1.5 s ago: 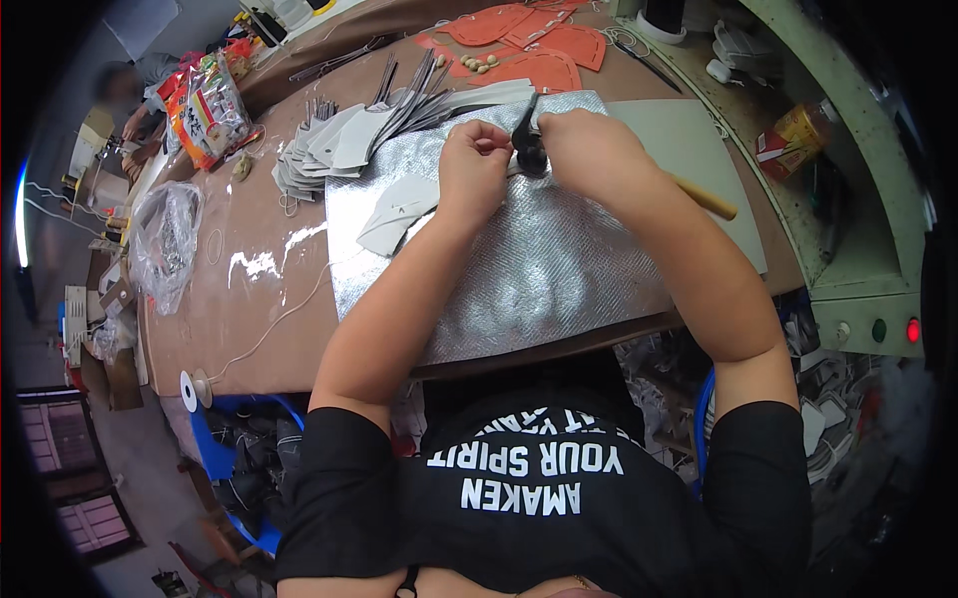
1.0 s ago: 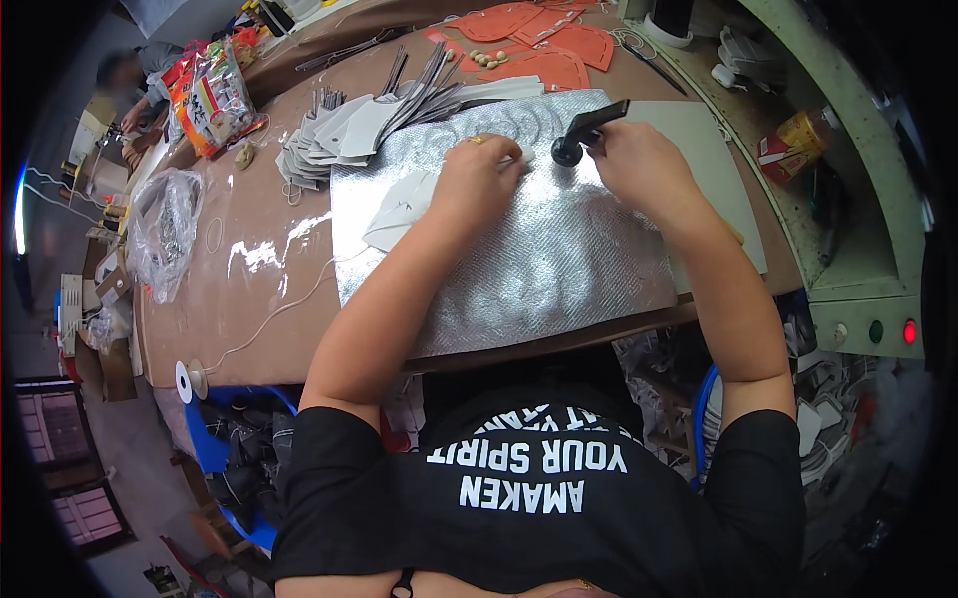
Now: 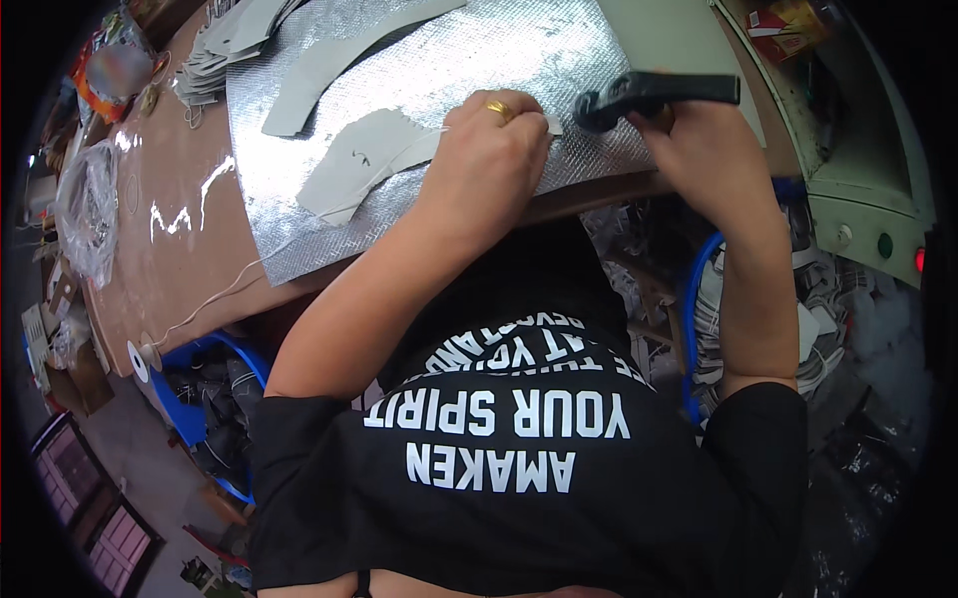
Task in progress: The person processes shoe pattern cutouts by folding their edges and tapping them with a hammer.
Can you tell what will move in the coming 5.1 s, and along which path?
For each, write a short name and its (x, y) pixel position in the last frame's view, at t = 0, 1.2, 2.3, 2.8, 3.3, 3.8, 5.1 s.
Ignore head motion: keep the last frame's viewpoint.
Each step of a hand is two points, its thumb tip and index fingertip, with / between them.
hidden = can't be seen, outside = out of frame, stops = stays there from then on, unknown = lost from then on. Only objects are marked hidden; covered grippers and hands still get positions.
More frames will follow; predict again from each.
hammer with black head and wooden handle: (644, 96) (594, 106) (619, 90) (587, 68) (563, 102) (506, 93) (511, 109)
curved grey shoe cutout with dark mark: (401, 147) (402, 141) (400, 159) (366, 173) (362, 170) (324, 189) (418, 134)
left hand: (545, 140)/(544, 129) (527, 152)/(545, 139) (529, 134)/(524, 128) (482, 145)/(479, 137) (477, 144)/(479, 135) (426, 165)/(424, 157) (425, 162)/(423, 154)
right hand: (640, 110)/(643, 103) (636, 105)/(623, 94) (638, 104)/(630, 106) (612, 83)/(603, 75) (591, 105)/(591, 110) (540, 94)/(525, 92) (548, 112)/(542, 117)

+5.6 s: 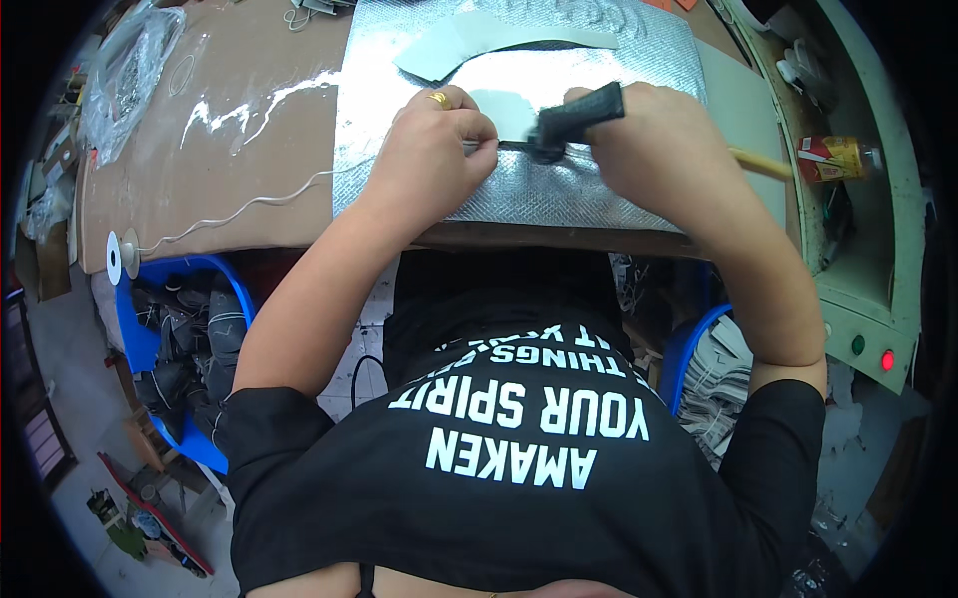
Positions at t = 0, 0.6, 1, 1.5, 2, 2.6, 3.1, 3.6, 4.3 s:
hammer with black head and wooden handle: (573, 118) (516, 103) (494, 98) (441, 114) (487, 109) (487, 105) (500, 130) (700, 90) (634, 111)
curved grey shoe cutout with dark mark: (506, 120) (469, 109) (443, 119) (412, 131) (438, 128) (402, 142) (440, 154) (534, 142) (508, 187)
thin white cord: (257, 199) (237, 219) (232, 222) (227, 246) (229, 251) (224, 252) (225, 194) (250, 218) (282, 149)
left hand: (489, 144)/(485, 134) (453, 146)/(449, 139) (427, 156)/(422, 151) (403, 166)/(394, 143) (419, 196)/(406, 145) (386, 197)/(385, 191) (408, 158)/(425, 138) (495, 210)/(504, 189) (590, 145)/(578, 129)
right hand: (613, 136)/(599, 132) (561, 114)/(549, 110) (535, 106)/(523, 98) (488, 119)/(474, 111) (522, 126)/(515, 105) (416, 185)/(429, 166) (526, 168)/(555, 141) (688, 131)/(686, 118) (652, 141)/(650, 133)

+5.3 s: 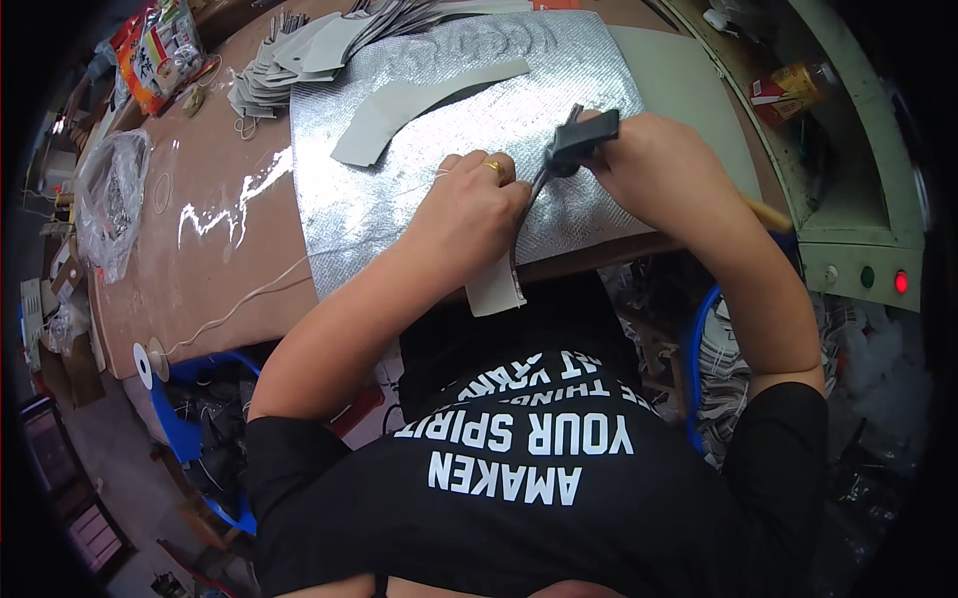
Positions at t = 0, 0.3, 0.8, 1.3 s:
hammer with black head and wooden handle: (579, 141) (562, 144) (550, 170) (536, 168)
thin white cord: (284, 275) (277, 286) (271, 295) (267, 293)
left hand: (512, 210)/(517, 203) (487, 222)/(505, 211) (472, 231)/(491, 214) (458, 242)/(482, 229)
right hand: (596, 161)/(598, 155) (585, 170)/(582, 164) (567, 191)/(568, 186) (551, 203)/(542, 184)

